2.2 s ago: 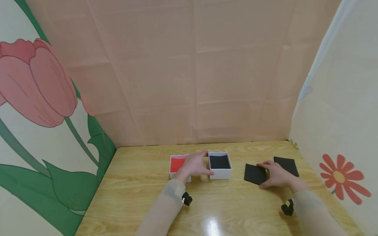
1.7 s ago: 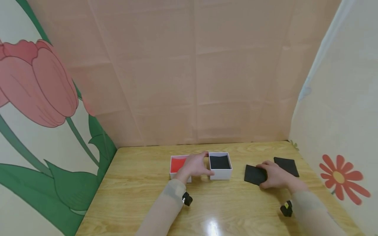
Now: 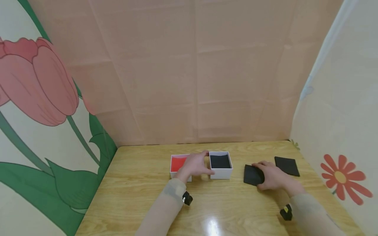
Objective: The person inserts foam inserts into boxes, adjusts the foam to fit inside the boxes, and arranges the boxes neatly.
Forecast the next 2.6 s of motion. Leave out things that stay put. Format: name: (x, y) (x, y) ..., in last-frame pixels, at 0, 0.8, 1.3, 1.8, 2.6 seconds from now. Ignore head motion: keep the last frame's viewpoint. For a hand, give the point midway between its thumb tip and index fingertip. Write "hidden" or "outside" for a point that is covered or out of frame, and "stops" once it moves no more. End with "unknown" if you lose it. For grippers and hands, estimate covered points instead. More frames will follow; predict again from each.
black square foam insert: (255, 175) (255, 177) (256, 178) (254, 168) (227, 159)
right hand: (262, 175) (262, 178) (262, 178) (259, 168) (235, 160)

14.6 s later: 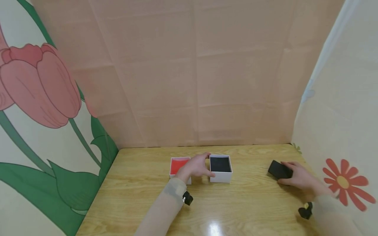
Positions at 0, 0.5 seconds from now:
black square foam insert: (281, 170) (270, 168)
right hand: (287, 172) (277, 169)

